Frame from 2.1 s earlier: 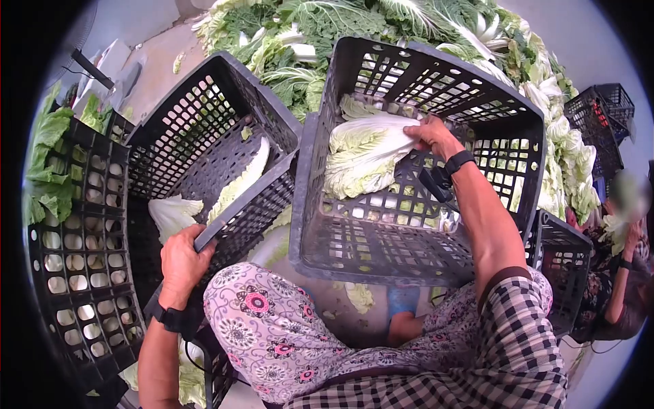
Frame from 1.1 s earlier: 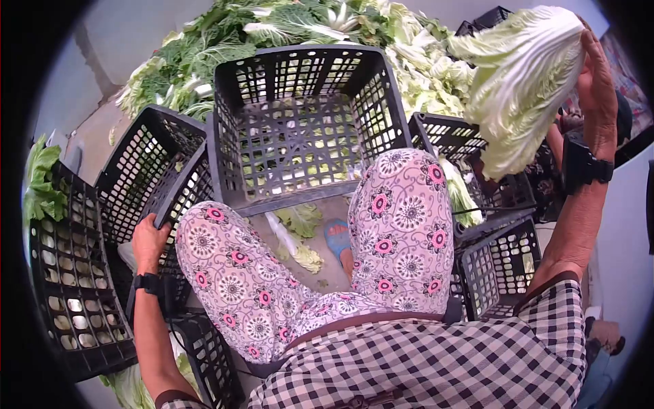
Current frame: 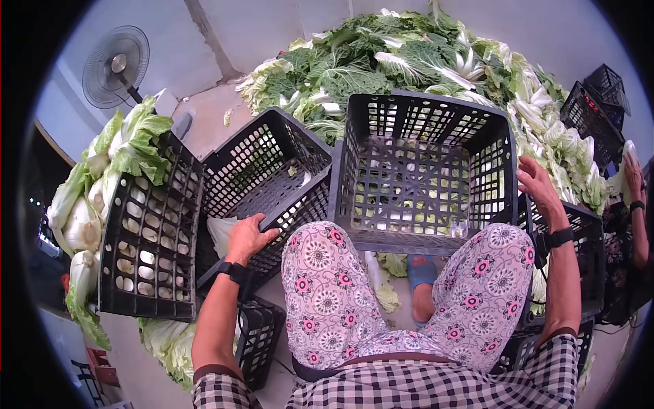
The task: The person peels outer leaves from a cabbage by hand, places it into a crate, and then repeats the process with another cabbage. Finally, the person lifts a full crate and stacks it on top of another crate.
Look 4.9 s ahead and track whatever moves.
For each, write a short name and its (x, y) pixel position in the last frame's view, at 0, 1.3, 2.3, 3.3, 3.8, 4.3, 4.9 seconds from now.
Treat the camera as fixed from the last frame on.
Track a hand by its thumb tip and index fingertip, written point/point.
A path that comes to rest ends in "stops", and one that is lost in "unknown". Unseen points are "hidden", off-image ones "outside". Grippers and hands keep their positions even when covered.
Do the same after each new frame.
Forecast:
black plastic crate: (421, 174) (428, 153) (397, 97) (365, 74) (272, 83) stops
left hand: (275, 233)/(266, 221) (346, 129)/(343, 130) (276, 103)/(265, 83) (240, 114)/(243, 108) (270, 165)/(274, 158) (264, 240)/(263, 224) (121, 245)/(100, 218)
right hand: (520, 170)/(521, 159) (522, 165)/(520, 160) (538, 127)/(535, 111) (487, 63)/(483, 55) (392, 120)/(393, 112) (445, 150)/(441, 139) (437, 128)/(430, 112)

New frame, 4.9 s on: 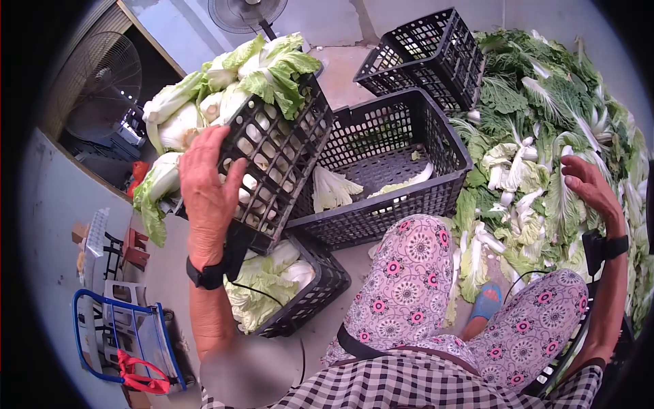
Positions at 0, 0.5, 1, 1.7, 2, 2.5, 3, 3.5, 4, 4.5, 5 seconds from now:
dark crate with thick grey rim: (380, 169) (379, 172) (382, 169) (391, 179) (414, 187) (420, 188) (428, 182) (510, 196) stops
broad pale cabbage leaf: (332, 188) (332, 188) (332, 188) (332, 188) (332, 188) (332, 188) (332, 188) (332, 188) (332, 188) (463, 189) (589, 225)
black crate full of cabbages: (250, 143) (249, 150) (245, 145) (233, 142) (234, 139) (233, 139) (229, 136) (227, 137) (221, 147) (220, 154) (229, 139)
left hand: (237, 160)/(224, 126) (202, 153)/(197, 146) (195, 140)/(190, 135) (175, 127)/(169, 125) (175, 128)/(169, 125) (173, 127)/(166, 121) (168, 127)/(165, 119) (164, 132)/(164, 117) (154, 146)/(152, 126) (158, 141)/(157, 127) (169, 137)/(167, 129)
right hand: (570, 179)/(564, 159) (452, 198)/(445, 171) (452, 183)/(449, 179) (478, 217)/(476, 211) (524, 206)/(519, 196) (516, 169)/(527, 144) (518, 184)/(517, 178) (604, 210)/(605, 201) (479, 177)/(480, 160) (471, 186)/(474, 178) (647, 215)/(645, 203)

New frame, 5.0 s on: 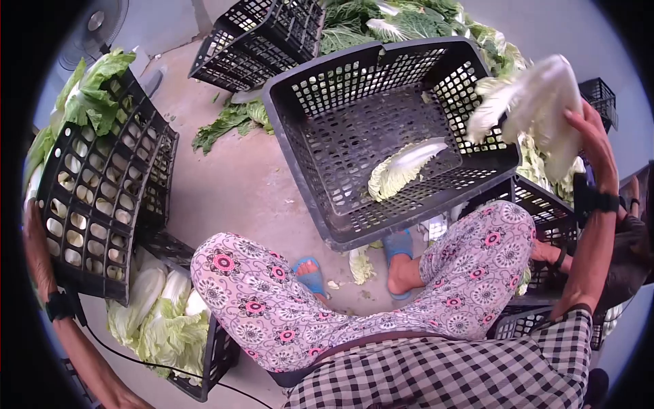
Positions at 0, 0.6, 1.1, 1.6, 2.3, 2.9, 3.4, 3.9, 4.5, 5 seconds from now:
dark crate with thick grey rim: (388, 138) (388, 138) (388, 138) (388, 138) (388, 138) (397, 134) (412, 132) (391, 141) (394, 133) (430, 110)
long narrow cabbage leaf: (405, 168) (405, 168) (396, 171) outside hidden hidden hidden hidden hidden hidden
black crate full of cabbages: (92, 189) (97, 185) (99, 178) (95, 181) (93, 188) (107, 169) (114, 154) (82, 193) (85, 186) (98, 174)
right hand: (567, 110)/(558, 101) (482, 119)/(475, 111) (399, 170)/(396, 166) outside (375, 225)/(384, 251) (405, 194)/(402, 193) (452, 201)/(450, 199) (419, 204)/(408, 209) (445, 196)/(448, 197) (536, 227)/(532, 223)

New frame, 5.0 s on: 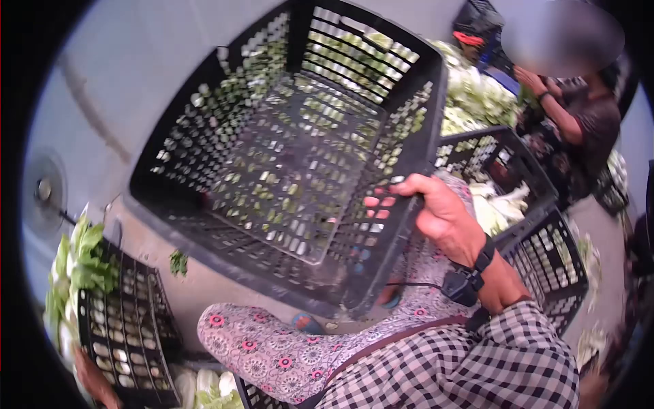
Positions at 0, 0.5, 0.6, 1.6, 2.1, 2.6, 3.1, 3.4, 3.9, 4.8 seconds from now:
dark crate with thick grey rim: (291, 158) (315, 80) (322, 60) (320, 83) stops
black crate full of cabbages: (112, 317) (111, 311) (110, 309) (114, 329) (108, 327) (105, 330) (109, 325) (124, 337) (114, 319) (117, 293)

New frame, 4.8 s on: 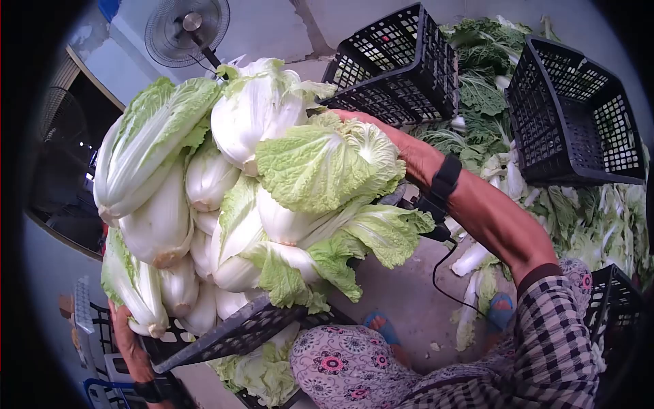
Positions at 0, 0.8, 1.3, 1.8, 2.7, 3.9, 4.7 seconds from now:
dark crate with thick grey rim: (572, 115) (572, 115) (572, 115) (579, 125) (592, 170) (139, 309) (218, 380)
black crate full of cabbages: (255, 215) (419, 204) stops
left hand: (128, 308)/(120, 280) (331, 206)/(314, 178) (335, 243)/(326, 220) (429, 292)/(418, 251) (601, 189)/(575, 151) outside outside
right hand: (343, 122)/(321, 122) (494, 240)/(500, 216) (600, 148)/(603, 134) (616, 175)/(617, 187) (582, 229)/(589, 222) outside (489, 335)/(472, 288)

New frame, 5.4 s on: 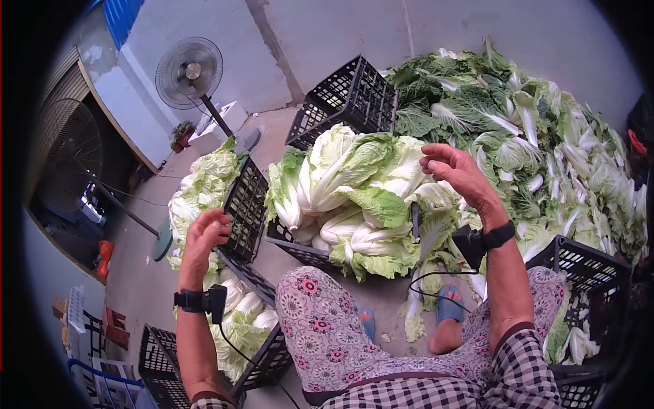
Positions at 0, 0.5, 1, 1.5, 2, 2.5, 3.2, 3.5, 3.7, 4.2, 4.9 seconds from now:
black plastic crate: (345, 102) (345, 102) (346, 116) (361, 112) (417, 104) (409, 103) (432, 89) (417, 50) (318, 110) (101, 313) (138, 373)
left hand: (216, 226)/(219, 215) (308, 238)/(307, 236) (309, 238)/(308, 230) (308, 238)/(307, 232) (291, 189)/(291, 186) (377, 72)/(368, 72) (379, 89)/(361, 59) (247, 87)/(240, 59) (135, 193)/(137, 173) (139, 384)/(141, 383) (146, 382)/(142, 382)
right hand: (430, 161)/(424, 150) (395, 112)/(391, 97) (354, 117)/(342, 108) (392, 101)/(394, 91) (484, 169)/(481, 157) (494, 164)/(489, 151) (508, 136)/(502, 135) (513, 93)/(504, 85) (471, 84)/(464, 57) (114, 200)/(123, 178) (314, 196)/(321, 177)

